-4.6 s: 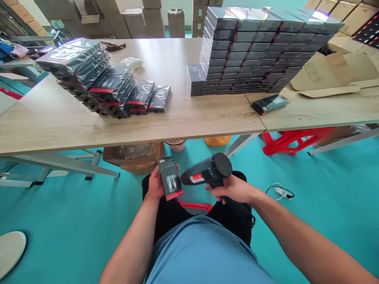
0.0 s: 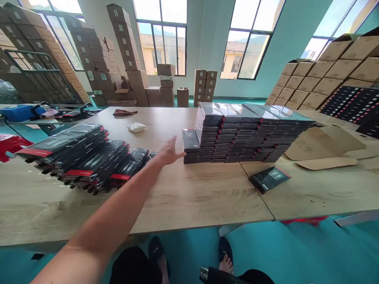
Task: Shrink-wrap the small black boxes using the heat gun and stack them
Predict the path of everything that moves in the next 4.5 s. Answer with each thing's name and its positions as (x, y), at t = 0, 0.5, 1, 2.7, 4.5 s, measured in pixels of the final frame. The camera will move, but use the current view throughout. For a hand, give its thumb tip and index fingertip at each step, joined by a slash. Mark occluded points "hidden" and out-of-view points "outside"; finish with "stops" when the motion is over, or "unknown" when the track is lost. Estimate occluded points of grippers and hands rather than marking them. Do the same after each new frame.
small black box with red stripe: (152, 156) (177, 176) (168, 271) (200, 269) hidden
left hand: (183, 156)/(177, 138) (174, 194)/(169, 176) outside/(190, 272) outside/(194, 273) unknown

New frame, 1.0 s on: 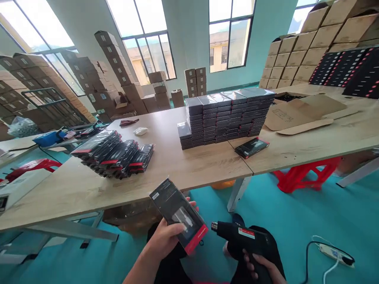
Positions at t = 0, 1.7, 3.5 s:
black heat gun: (249, 240) (247, 220) (246, 239)
small black box with red stripe: (179, 215) (203, 224) hidden
left hand: (182, 226)/(188, 202) (200, 231)/(202, 224) unknown
right hand: (250, 252)/(246, 251) (246, 243)/(244, 239) (249, 273)/(240, 263)

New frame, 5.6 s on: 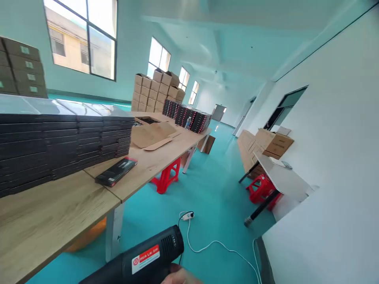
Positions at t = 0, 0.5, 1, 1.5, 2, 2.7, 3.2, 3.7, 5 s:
black heat gun: hidden (161, 261) outside outside outside outside outside outside outside

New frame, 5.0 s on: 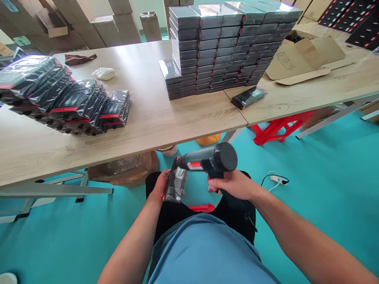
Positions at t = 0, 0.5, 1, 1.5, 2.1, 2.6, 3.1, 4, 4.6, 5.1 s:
black heat gun: (211, 161) (208, 153) (218, 151) (215, 175) (208, 177) (221, 155) (209, 160) (219, 170) (227, 177) (206, 180)
small black box with red stripe: (176, 183) (174, 183) (174, 179) (173, 180) (169, 173) (176, 178) (173, 179) (173, 180) (168, 177) (166, 172)
left hand: (173, 172)/(176, 172) (170, 172)/(179, 170) (169, 170)/(178, 168) (168, 171)/(175, 170) (162, 167)/(173, 162) (168, 170)/(178, 169) (166, 170)/(177, 168) (167, 170)/(176, 167) (159, 169)/(168, 167) (157, 169)/(162, 167)
right hand: (211, 188)/(212, 188) (208, 172)/(207, 170) (217, 177)/(218, 174) (219, 190)/(216, 186) (210, 198)/(207, 196) (209, 175)/(208, 174) (207, 180)/(205, 177) unknown

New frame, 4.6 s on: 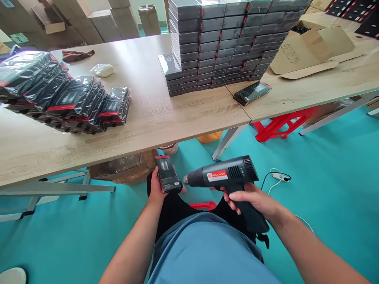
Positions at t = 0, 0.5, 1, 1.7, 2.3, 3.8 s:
black heat gun: (228, 175) (207, 178) (217, 169) (209, 174) (212, 176) (220, 176)
small black box with red stripe: (168, 174) (166, 170) (171, 167) (162, 167) hidden (175, 178)
left hand: (159, 166)/(168, 164) (157, 166)/(162, 164) (161, 164)/(169, 159) (154, 165)/(162, 157) unknown
right hand: (224, 194)/(219, 190) (210, 195)/(208, 194) (211, 193)/(210, 192) (211, 193)/(210, 193) (213, 195)/(209, 193) (220, 194)/(216, 192)

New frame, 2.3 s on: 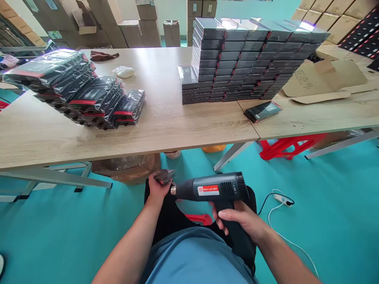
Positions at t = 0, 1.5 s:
black heat gun: (218, 189) (226, 190)
right hand: (217, 210)/(212, 207) (224, 210)/(220, 208)

